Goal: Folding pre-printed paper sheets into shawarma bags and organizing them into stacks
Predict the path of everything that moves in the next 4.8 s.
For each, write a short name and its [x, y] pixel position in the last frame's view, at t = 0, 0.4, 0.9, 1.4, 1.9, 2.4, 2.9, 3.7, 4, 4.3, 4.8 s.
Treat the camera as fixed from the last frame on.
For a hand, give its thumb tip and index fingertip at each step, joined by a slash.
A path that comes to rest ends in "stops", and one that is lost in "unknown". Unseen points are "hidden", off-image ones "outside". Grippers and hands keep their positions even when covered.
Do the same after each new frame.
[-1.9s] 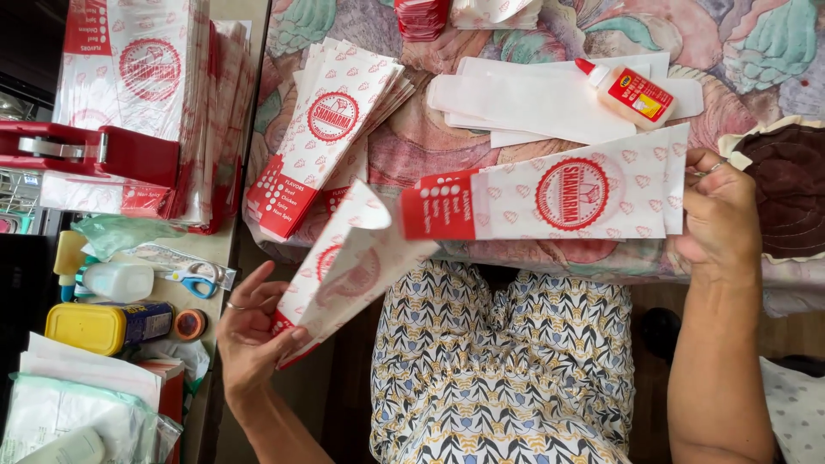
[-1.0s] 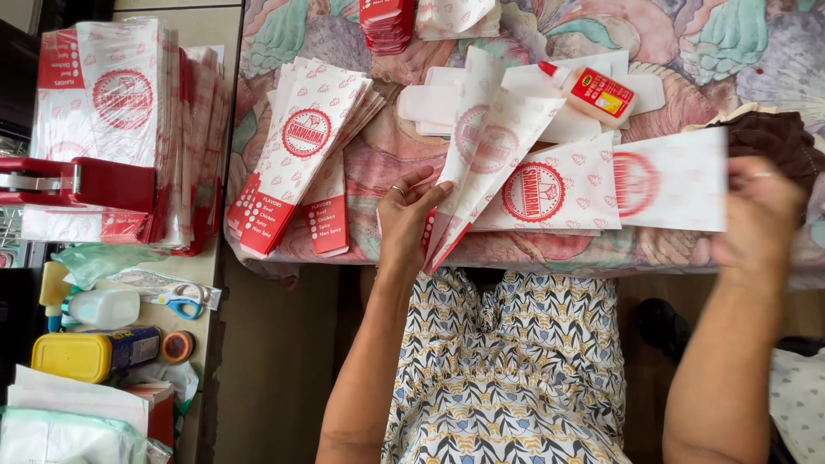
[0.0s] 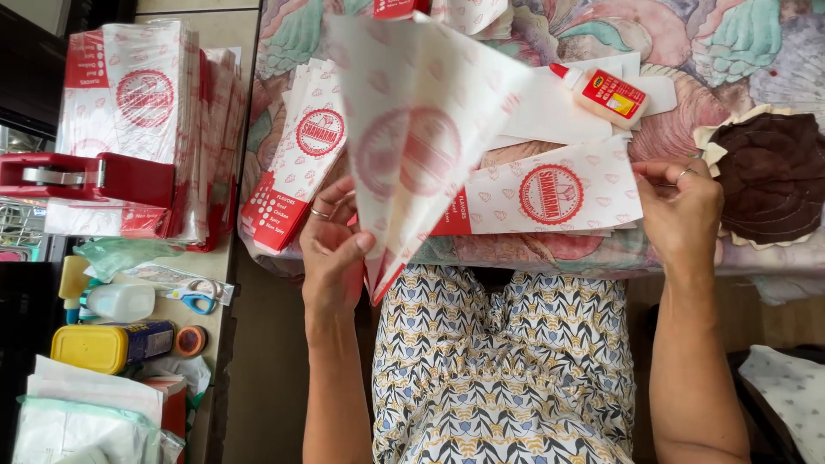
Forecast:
bunch of red and white shawarma bags: [412, 155] [501, 231] [503, 240] [414, 254] [429, 261] [478, 265] [470, 268] [445, 272] [338, 282] [338, 273] [441, 266]
red and white shawarma bag: hidden hidden hidden [546, 214] [514, 185] [514, 185] [514, 185] [514, 185] hidden hidden hidden
red and white shawarma bag: hidden hidden hidden hidden hidden hidden hidden [520, 243] [540, 193] [526, 185] [526, 185]
left hand: [371, 239]/[353, 182] [445, 280]/[429, 214] [445, 301]/[425, 220] [366, 308]/[339, 236] [376, 321]/[350, 244] [422, 322]/[405, 242] [411, 321]/[394, 244] [386, 320]/[365, 251] [303, 346]/[258, 280] [286, 352]/[236, 284] [386, 323]/[367, 247]
right hand: [633, 175]/[638, 164] [579, 214]/[592, 177] [590, 204]/[598, 173] [623, 175]/[634, 153] [597, 183]/[600, 175] [567, 223]/[565, 202] [568, 214]/[567, 206] [592, 194]/[602, 177] [634, 167]/[646, 154] [655, 155]/[650, 143] [570, 212]/[575, 189]

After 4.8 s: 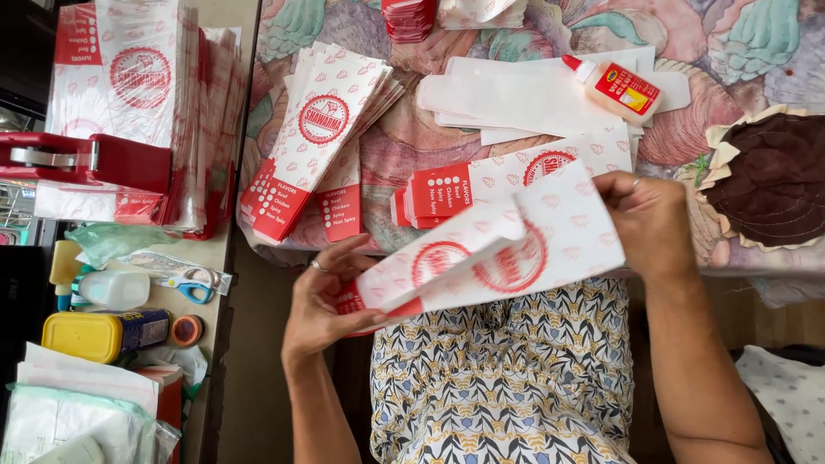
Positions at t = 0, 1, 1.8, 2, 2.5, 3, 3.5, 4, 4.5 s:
bunch of red and white shawarma bags: [441, 262] [533, 200] [515, 192] [515, 192] [515, 192] [515, 192] hidden hidden hidden
bunch of red and white shawarma bags: [312, 140] [312, 140] [312, 140] [312, 140] [312, 140] [298, 142] [472, 226] [486, 235] [306, 253]
left hand: [384, 318]/[365, 240] [467, 244]/[468, 162] [492, 248]/[492, 154] [518, 236]/[498, 163] [358, 152]/[296, 108] [319, 168]/[260, 110] [423, 269]/[419, 185] [439, 296]/[433, 207] [291, 311]/[243, 239]
right hand: [572, 209]/[578, 184] [618, 181]/[616, 166] [545, 249]/[540, 142] [535, 218]/[527, 160] [539, 224]/[537, 151] [563, 233]/[556, 164] [545, 202]/[558, 161] [573, 204]/[573, 181] [635, 170]/[637, 164]

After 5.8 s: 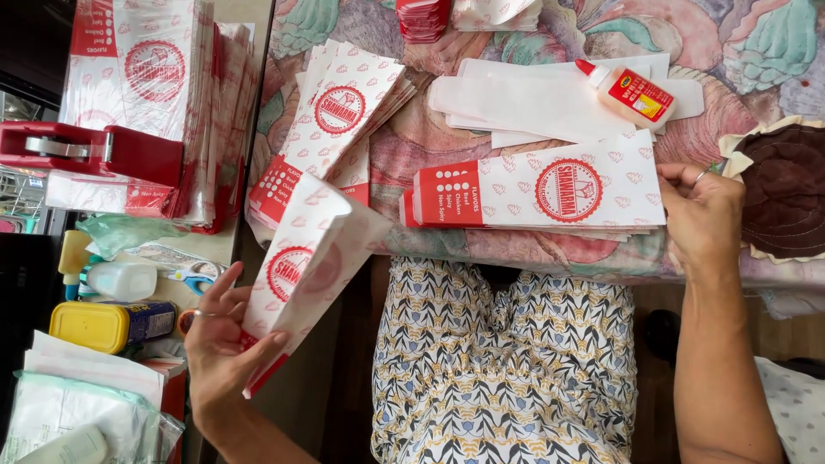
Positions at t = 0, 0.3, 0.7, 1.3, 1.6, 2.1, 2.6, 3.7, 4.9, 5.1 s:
bunch of red and white shawarma bags: [303, 273] [444, 271] [473, 272] [349, 269] [378, 270] [475, 271] [454, 274] [431, 273] [487, 272] [486, 270]
red and white shawarma bag: hidden hidden hidden [551, 200] [540, 181] [540, 181] [540, 181] hidden hidden hidden
red and white shawarma bag: hidden hidden hidden hidden hidden hidden [536, 241] [543, 182] stops
left hand: [282, 335]/[236, 266] [396, 327]/[378, 244] [424, 337]/[412, 239] [323, 330]/[289, 256] [345, 334]/[312, 254] [424, 332]/[410, 240] [406, 329]/[397, 242] [372, 329]/[351, 252] [449, 326]/[434, 242] [444, 327]/[430, 239]
right hand: [650, 174]/[654, 168] [563, 224]/[567, 202] [567, 227]/[561, 208] [643, 171]/[663, 155] [656, 160]/[656, 159] [571, 230]/[564, 221] [581, 216]/[585, 202] [593, 195]/[599, 175] [562, 240]/[560, 223] [572, 231]/[566, 214]

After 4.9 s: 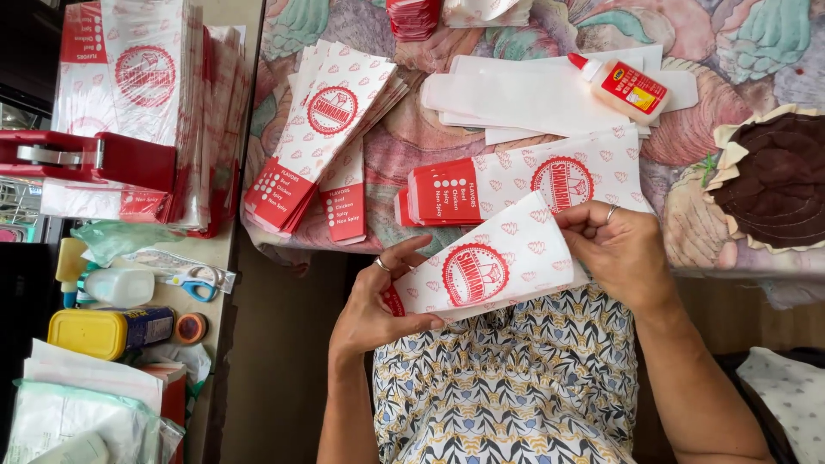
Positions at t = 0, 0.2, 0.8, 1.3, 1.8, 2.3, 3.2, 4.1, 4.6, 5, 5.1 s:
bunch of red and white shawarma bags: [480, 269] [478, 267] [348, 264] [522, 214] [523, 192] [523, 192] [523, 192] hidden hidden hidden hidden
bunch of red and white shawarma bags: [318, 134] [318, 134] [318, 134] [318, 134] [318, 134] [318, 134] [297, 130] [487, 224] [400, 237] [370, 249] [409, 253]
left hand: [443, 324]/[427, 240] [438, 325]/[422, 238] [320, 326]/[278, 251] [449, 272]/[439, 186] [478, 249]/[485, 125] [484, 224]/[469, 128] [295, 168]/[250, 120] [425, 286]/[409, 196] [347, 302]/[319, 223] [328, 325]/[292, 250] [359, 321]/[331, 245]
right hand: [555, 235]/[553, 218] [565, 226]/[559, 209] [662, 151]/[686, 124] [609, 190]/[611, 174] [575, 214]/[591, 127] [525, 238]/[524, 140] [535, 224]/[529, 153] [578, 191]/[586, 161] [622, 151]/[633, 137] [656, 163]/[656, 153] [618, 170]/[625, 167]

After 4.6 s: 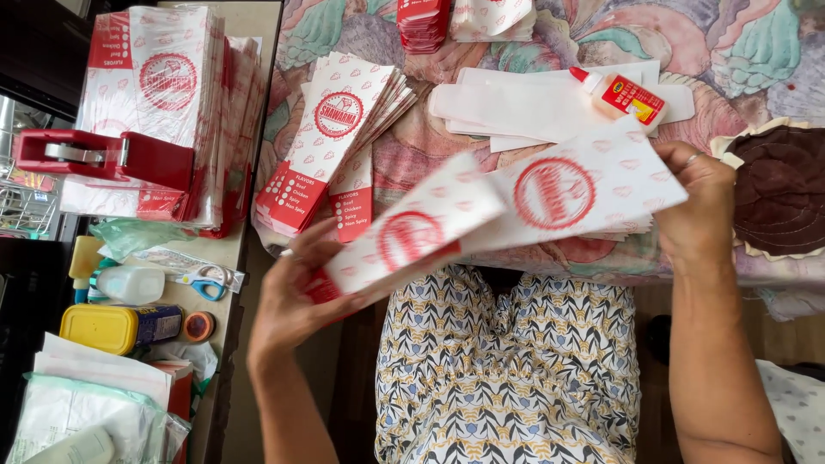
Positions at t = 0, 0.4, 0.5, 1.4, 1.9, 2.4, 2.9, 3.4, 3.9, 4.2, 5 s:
bunch of red and white shawarma bags: [412, 238] [382, 250] [420, 254] [347, 253] [352, 245] [381, 245] [471, 254] [463, 259] [332, 265] [466, 269] [333, 268]
red and white shawarma bag: hidden hidden hidden [558, 183] [521, 183] [521, 183] [521, 183] [521, 183] hidden hidden hidden
red and white shawarma bag: hidden hidden hidden hidden hidden hidden hidden [545, 227] [546, 185] [540, 180] hidden
left hand: [359, 301]/[333, 225] [339, 324]/[306, 251] [370, 320]/[344, 246] [311, 324]/[269, 255] [311, 314]/[272, 252] [344, 324]/[298, 247] [416, 322]/[391, 233] [405, 316]/[381, 237] [300, 333]/[257, 272] [410, 335]/[387, 244] [301, 335]/[259, 273]
right hand: [625, 161]/[635, 148] [658, 173]/[658, 164] [621, 179]/[628, 176] [660, 169]/[679, 155] [520, 264]/[498, 151] [497, 249]/[498, 159] [549, 211]/[549, 203] [580, 198]/[586, 181] [658, 169]/[658, 159] [546, 237]/[547, 212] [650, 162]/[654, 155]

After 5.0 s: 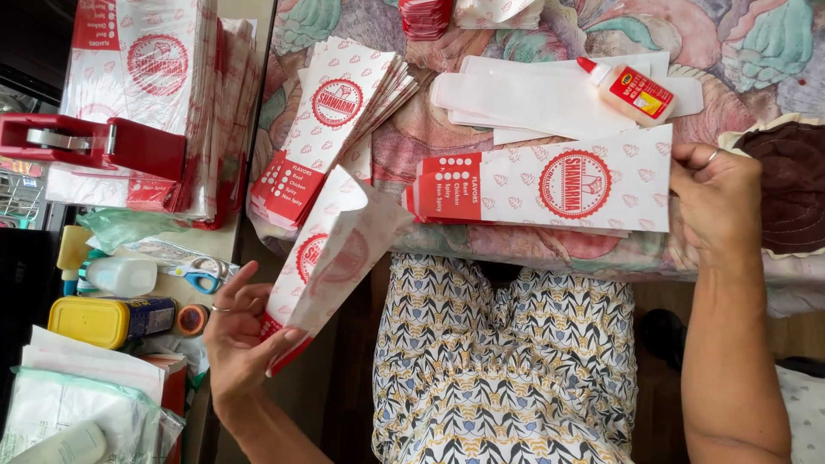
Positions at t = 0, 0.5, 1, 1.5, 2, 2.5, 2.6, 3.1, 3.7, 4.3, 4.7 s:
bunch of red and white shawarma bags: [329, 262] [479, 269] [482, 265] [474, 271] [409, 258] [387, 260] [436, 265] [312, 259] [508, 242] [548, 185] [548, 185]
red and white shawarma bag: hidden hidden hidden hidden [555, 214] [551, 183] [551, 183] hidden hidden hidden hidden
red and white shawarma bag: hidden hidden hidden hidden hidden hidden hidden [565, 176] [540, 165] hidden hidden
left hand: [295, 329]/[252, 265] [416, 325]/[402, 243] [413, 326]/[397, 241] [408, 332]/[397, 245] [355, 319]/[327, 249] [329, 335]/[292, 262] [366, 330]/[339, 251] [276, 336]/[226, 271] [427, 297]/[422, 217] [494, 238]/[503, 147] [481, 241]/[499, 142]
right hand: [654, 157]/[658, 149] [547, 242]/[550, 218] [571, 225]/[574, 208] [582, 202]/[587, 189] [646, 167]/[660, 153] [629, 162]/[631, 157] [568, 209]/[569, 186] [658, 154]/[674, 140] [572, 224]/[586, 193] [633, 186]/[655, 133] [547, 253]/[551, 134]

